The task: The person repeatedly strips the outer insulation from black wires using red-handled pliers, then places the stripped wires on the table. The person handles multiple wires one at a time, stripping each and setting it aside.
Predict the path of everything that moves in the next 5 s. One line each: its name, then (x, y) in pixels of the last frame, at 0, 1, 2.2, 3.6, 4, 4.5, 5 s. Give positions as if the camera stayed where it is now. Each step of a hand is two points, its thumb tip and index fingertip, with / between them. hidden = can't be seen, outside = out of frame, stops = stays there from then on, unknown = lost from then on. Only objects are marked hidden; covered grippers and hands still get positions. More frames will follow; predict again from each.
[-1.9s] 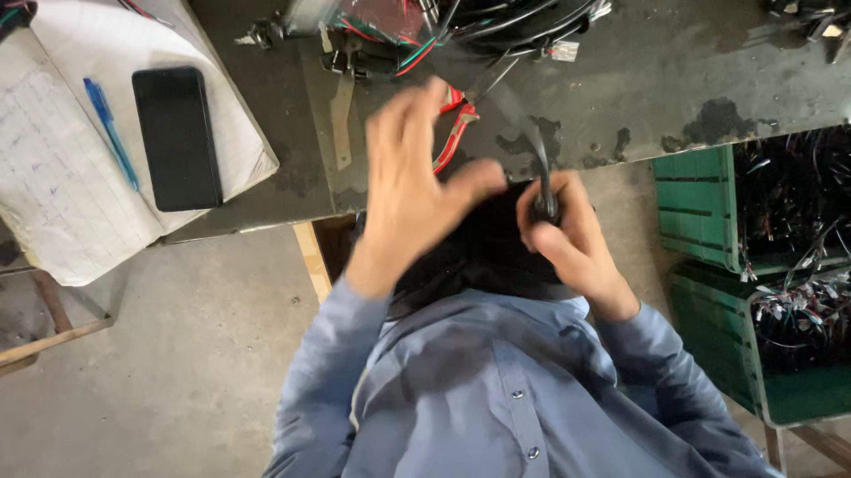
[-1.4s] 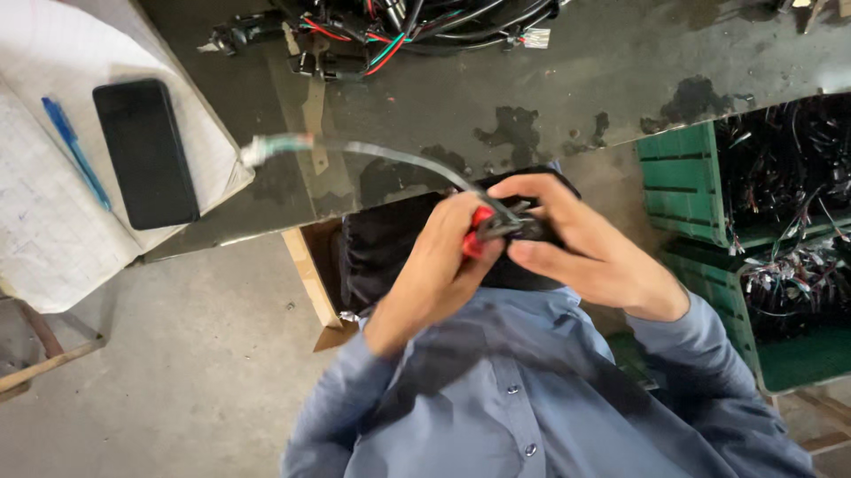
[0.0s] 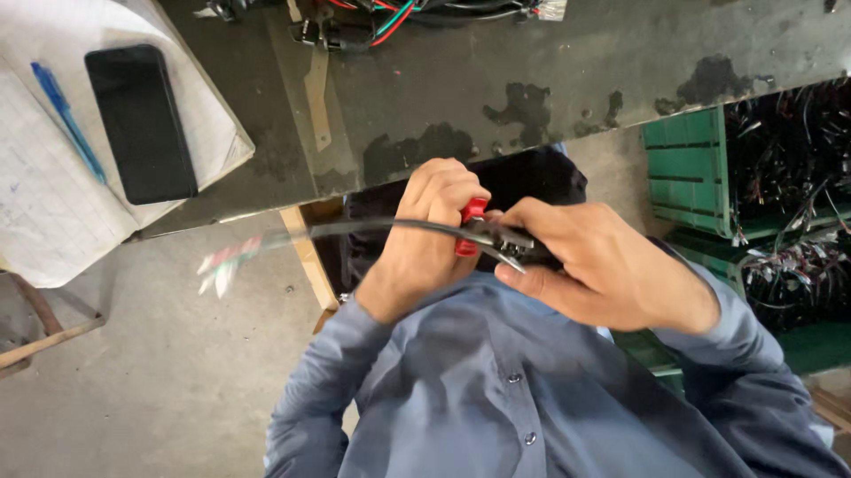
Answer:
red-handled long-nose pliers: (472, 228) (441, 52) (441, 52) (441, 52) (440, 195) (459, 214) (455, 214)
black wire with key switch: hidden hidden (364, 133) (402, 97) (478, 78) (416, 124) (410, 125)
left hand: (488, 220)/(479, 192) outside (426, 183)/(427, 164) (495, 202)/(471, 122) (459, 213)/(446, 198) (471, 231)/(465, 207) (456, 230)/(445, 212)
right hand: (512, 271)/(511, 237) (561, 148)/(599, 104) (469, 225)/(465, 202) (522, 206)/(502, 202) (512, 194)/(509, 163) (493, 203)/(485, 159) (489, 202)/(484, 170)

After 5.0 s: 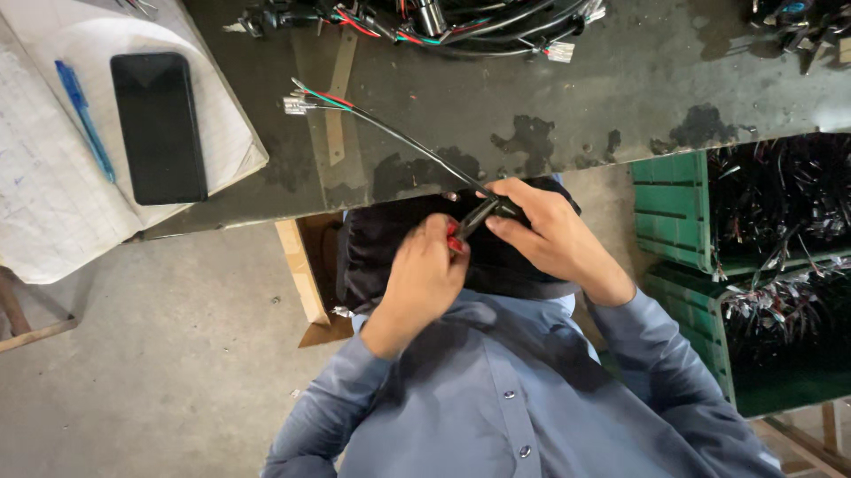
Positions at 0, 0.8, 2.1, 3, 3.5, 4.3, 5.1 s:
red-handled long-nose pliers: (459, 234) (464, 234) (445, 86) stops
black wire with key switch: (419, 147) (422, 173) hidden hidden hidden hidden hidden
black wire with key switch: hidden hidden hidden (402, 176) (387, 147) (371, 149) (503, 112)
left hand: (457, 250)/(447, 231) (481, 239)/(468, 213) unknown
right hand: (492, 223)/(488, 193) (493, 245)/(496, 213) (559, 201)/(580, 173) (467, 265)/(460, 249) (475, 239)/(471, 214) (472, 233)/(470, 200) (536, 221)/(517, 211)

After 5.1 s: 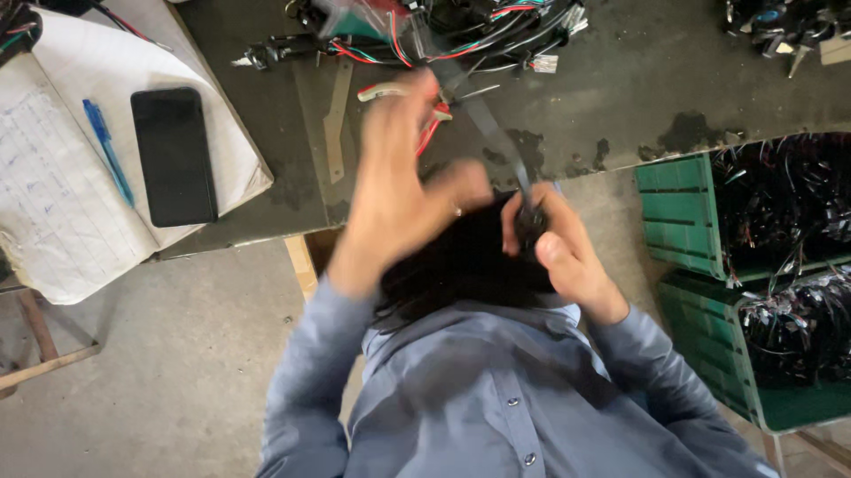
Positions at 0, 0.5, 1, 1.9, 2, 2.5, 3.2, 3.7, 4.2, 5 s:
red-handled long-nose pliers: (432, 106) (467, 256) (452, 243) (455, 248) (459, 246) (464, 253) (440, 203) (370, 149) stops
black wire with key switch: (489, 126) (461, 132) (414, 148) (420, 153) (417, 151) (427, 181) hidden hidden hidden hidden
black wire with key switch: hidden hidden hidden hidden hidden hidden hidden outside (465, 184) (545, 225)
left hand: (480, 196)/(442, 116) (477, 276)/(467, 258) (458, 257)/(445, 242) (472, 259)/(455, 249) (473, 258)/(452, 254) (480, 256)/(472, 238) (441, 216)/(432, 193) outside (458, 233)/(476, 228) (500, 266)/(501, 240)
right hand: (525, 227)/(507, 219) (519, 247)/(505, 205) (479, 233)/(476, 210) (485, 230)/(477, 203) (495, 225)/(490, 196) (487, 257)/(493, 232) (703, 121)/(781, 93) (497, 204)/(511, 165) (450, 287)/(439, 269) (547, 204)/(533, 216)

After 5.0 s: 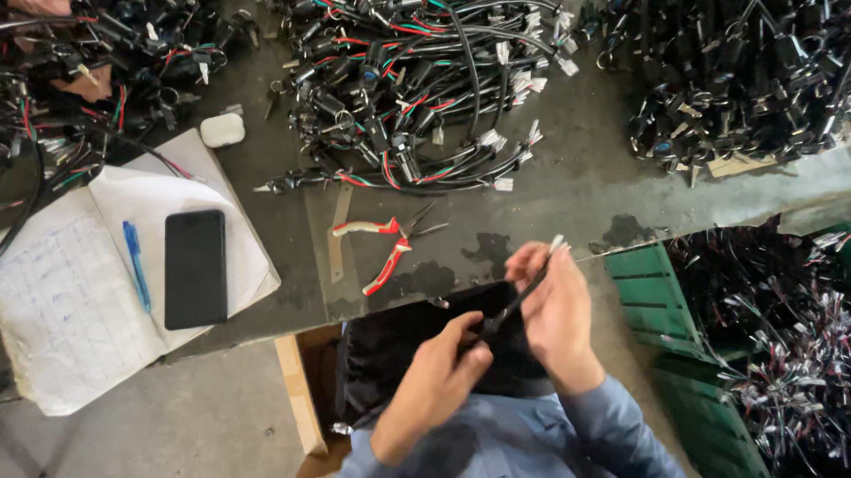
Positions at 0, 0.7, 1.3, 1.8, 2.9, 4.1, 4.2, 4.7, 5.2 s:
red-handled long-nose pliers: (394, 240) (394, 240) (394, 240) (394, 240) (384, 235) (430, 322) (429, 321) (435, 318) (441, 311)
black wire with key switch: (512, 307) (366, 302) (387, 284) (379, 307) (449, 243) (408, 249) (407, 245) (400, 258) (387, 299)
left hand: (482, 345)/(480, 325) (372, 312)/(393, 318) (428, 334)/(413, 306) (434, 342)/(421, 316) (401, 262)/(380, 233) (438, 343)/(425, 333) (438, 339)/(425, 330) (453, 336)/(438, 321) (455, 319)/(447, 298)
right hand: (510, 288)/(502, 300) (437, 365)/(441, 353) (441, 354)/(436, 336) (441, 348)/(442, 325) (464, 324)/(467, 299) (459, 316)/(456, 292) (461, 315)/(458, 293) (462, 314)/(467, 291) (477, 351)/(472, 321)

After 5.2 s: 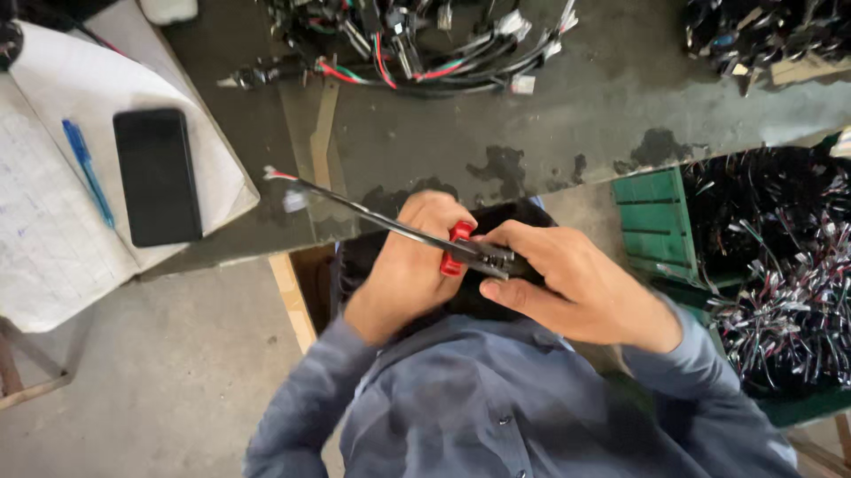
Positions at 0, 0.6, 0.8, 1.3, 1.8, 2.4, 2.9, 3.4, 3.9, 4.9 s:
red-handled long-nose pliers: (459, 250) (426, 180) (440, 136) (435, 130) stops
black wire with key switch: hidden hidden hidden (433, 64) outside (508, 253) (358, 204) (376, 193) (400, 193) (403, 217)
left hand: (467, 248)/(461, 224) (423, 195)/(411, 170) (422, 106)/(425, 88) (410, 103)/(415, 85) (388, 45)/(393, 42) (488, 277)/(483, 267) (377, 231)/(400, 246) (427, 249)/(419, 223) (436, 253)/(426, 228) (466, 260)/(469, 246)
right hand: (492, 287)/(488, 252) (689, 165)/(763, 135) (496, 246)/(511, 219) (456, 264)/(461, 238) (445, 255)/(443, 228) (581, 182)/(539, 200) (431, 288)/(431, 273) (442, 267)/(441, 245) (443, 266)/(434, 245) (475, 263)/(467, 267)

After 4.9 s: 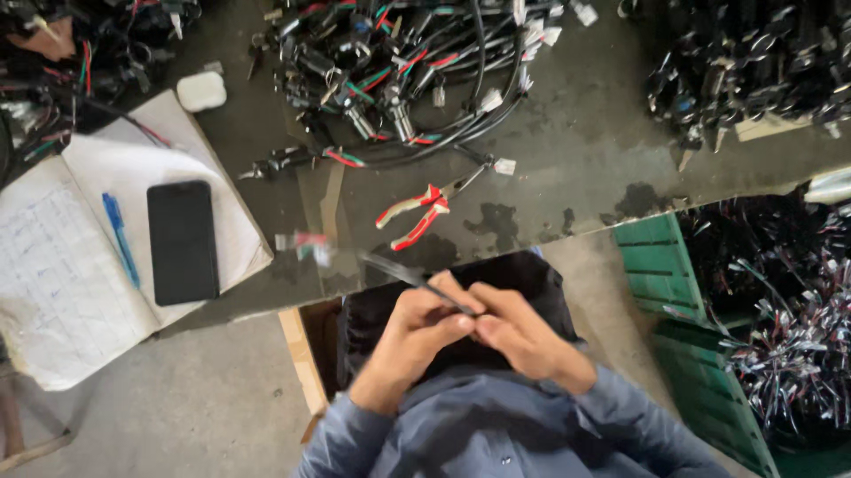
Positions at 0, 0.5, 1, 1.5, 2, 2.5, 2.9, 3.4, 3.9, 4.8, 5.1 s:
red-handled long-nose pliers: (428, 207) (439, 299) (456, 289) (444, 304) (454, 303) (450, 314) (431, 245) (444, 204) stops
black wire with key switch: (410, 276) (452, 190) (419, 231) (425, 216) (421, 223) (419, 252) hidden hidden hidden hidden hidden
black wire with key switch: hidden hidden hidden hidden hidden hidden hidden (443, 269) (500, 290) (390, 273) (408, 247)
left hand: (468, 316)/(471, 302) (454, 313)/(446, 301) (466, 309)/(457, 287) (454, 315)/(441, 301) (471, 311)/(456, 298) (464, 317)/(451, 301) (430, 260)/(412, 246) (413, 225)/(424, 221) (477, 307)/(480, 309) (384, 295)/(413, 308) (414, 273)/(427, 285)
right hand: (478, 318)/(471, 321) (481, 279)/(478, 260) (481, 303)/(470, 266) (475, 294)/(470, 269) (472, 291)/(481, 269) (473, 308)/(482, 289) (582, 227)/(609, 204) (503, 288)/(493, 265) (549, 229)/(529, 246) (468, 327)/(453, 324) (456, 328)/(453, 323)

